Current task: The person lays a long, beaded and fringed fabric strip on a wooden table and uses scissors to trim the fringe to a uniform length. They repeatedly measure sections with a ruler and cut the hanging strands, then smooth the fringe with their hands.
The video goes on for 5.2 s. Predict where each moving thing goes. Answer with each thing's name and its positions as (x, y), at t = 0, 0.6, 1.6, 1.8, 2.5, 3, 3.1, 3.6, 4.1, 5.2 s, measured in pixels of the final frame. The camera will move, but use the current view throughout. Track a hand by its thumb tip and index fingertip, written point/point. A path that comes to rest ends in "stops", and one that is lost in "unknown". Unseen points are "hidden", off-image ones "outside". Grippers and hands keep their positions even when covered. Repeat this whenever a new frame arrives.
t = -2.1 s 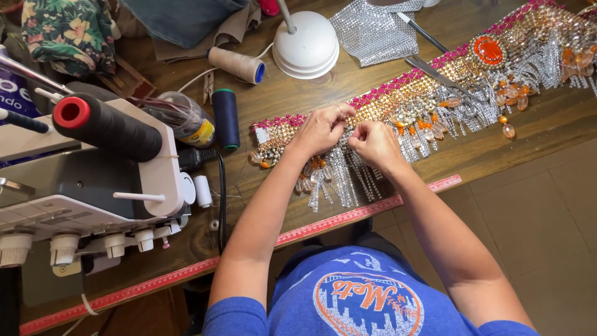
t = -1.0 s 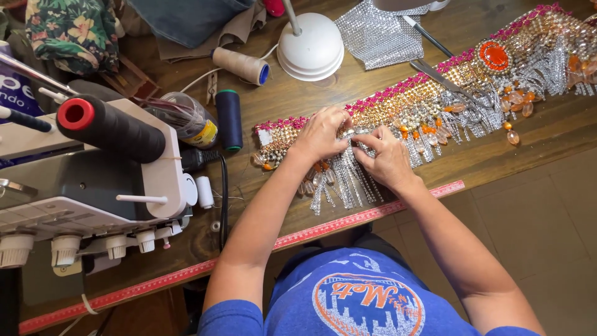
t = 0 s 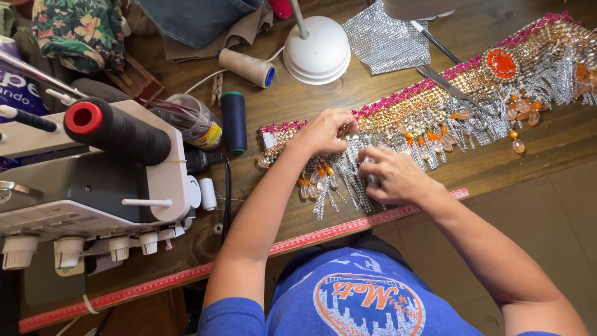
left hand: (340, 143)/(348, 135) (341, 145)/(355, 143) (348, 173)/(359, 166) (352, 173)/(355, 172) (335, 175)/(346, 169) (346, 192)/(358, 178) (345, 199)/(359, 184) (345, 210)/(360, 194) (357, 209)/(364, 191) (369, 217)/(369, 209)
right hand: (370, 182)/(367, 177) (365, 201)/(364, 182) (359, 189)/(363, 186) (360, 188)/(361, 182) (353, 167)/(362, 168) (369, 181)/(374, 178) (372, 196)/(374, 195) (359, 166)/(368, 162) (368, 176)/(376, 170) (376, 195)/(382, 194)

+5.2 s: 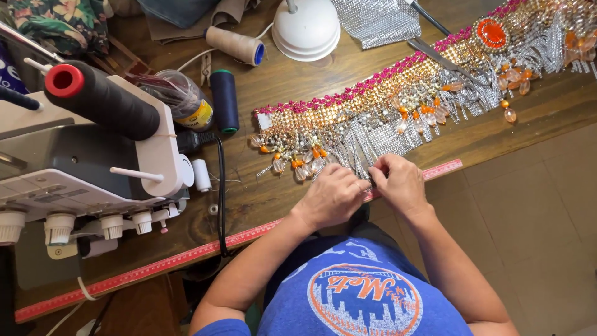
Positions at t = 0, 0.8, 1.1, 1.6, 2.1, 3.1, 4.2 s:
left hand: (366, 191)/(365, 183) (348, 170)/(350, 159) (355, 185)/(353, 173) (348, 178)/(361, 167) (355, 161)/(365, 153) (364, 180)/(373, 160) (390, 193)/(383, 154)
right hand: (372, 171)/(378, 170) (351, 184)/(365, 180) (357, 194)/(357, 190) (351, 190)/(361, 188) (375, 185)/(380, 179) (384, 194)/(380, 184) (388, 190)/(389, 179)

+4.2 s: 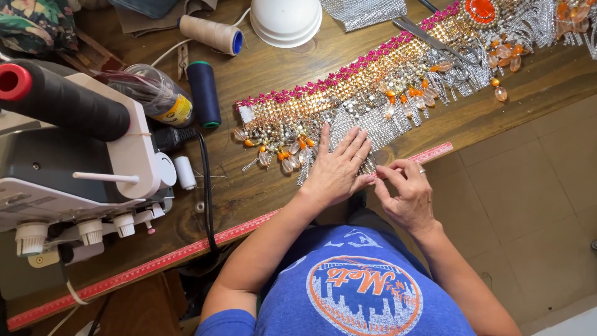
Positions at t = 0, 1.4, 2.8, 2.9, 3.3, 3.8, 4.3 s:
metal scissors: (437, 44) (437, 44) (441, 46) (440, 41) (441, 42) (451, 44) (475, 89)
beaded fringed fabric strip: (412, 66) (410, 63) (420, 65) (423, 61) (427, 66) stops
left hand: (379, 181)/(371, 141) (385, 202)/(378, 151) (395, 165)/(374, 127) (402, 177)/(378, 141) (408, 181)/(385, 168) (400, 186)/(384, 174) (404, 179)/(390, 169)
right hand: (377, 177)/(377, 167) (366, 99)/(366, 92) (460, 60)/(465, 49) (465, 57)/(466, 43) (443, 65)/(457, 47) (452, 60)/(456, 54) (482, 109)/(474, 106)

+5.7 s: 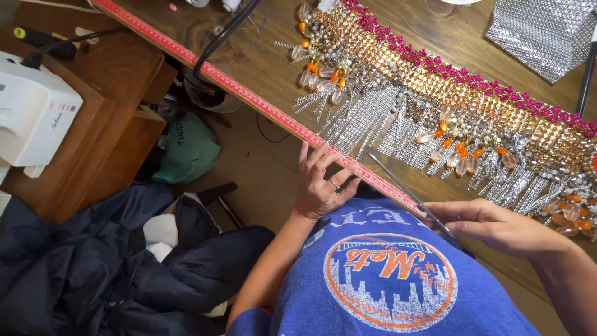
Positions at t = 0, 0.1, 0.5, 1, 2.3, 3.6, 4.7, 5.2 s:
metal scissors: (415, 200) (413, 195) (425, 194) (419, 189) (418, 178) (417, 176) (412, 176) (425, 184)
left hand: (358, 178)/(354, 168) (359, 178)/(355, 166) (358, 178)/(355, 165) (357, 177)/(355, 167) (355, 177)/(352, 169) (348, 162)/(344, 168) (350, 161)/(344, 167) (345, 167)/(342, 173)
right hand: (447, 229)/(423, 208) (443, 231)/(419, 210) (435, 221)/(426, 218) (429, 214)/(420, 211) (429, 214)/(438, 205) (423, 210)/(432, 207) (416, 212)/(435, 205) (438, 221)/(450, 210)

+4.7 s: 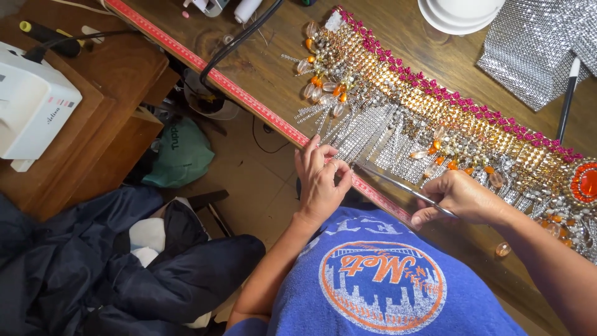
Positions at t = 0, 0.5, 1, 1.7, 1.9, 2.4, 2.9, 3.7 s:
metal scissors: (408, 189) (419, 198) (457, 185) (458, 202) (446, 199) (414, 151) (427, 168) (391, 209)
beaded fringed fabric strip: (477, 139) (477, 139) (488, 141) (488, 142) (486, 145) (483, 145) (491, 151) (475, 137)
left hand: (349, 171)/(343, 177) (345, 177)/(341, 182) (381, 180)/(389, 145) (381, 109)/(401, 112) (376, 112)/(404, 118) (351, 140)/(367, 152) (344, 154)/(364, 152) (339, 165)/(334, 163)
right hand: (411, 224)/(428, 218) (431, 234)/(442, 224) (444, 218)/(449, 210) (435, 228)/(443, 225) (424, 228)/(434, 223) (386, 179)/(411, 183) (398, 191)/(421, 193) (386, 236)/(393, 232)

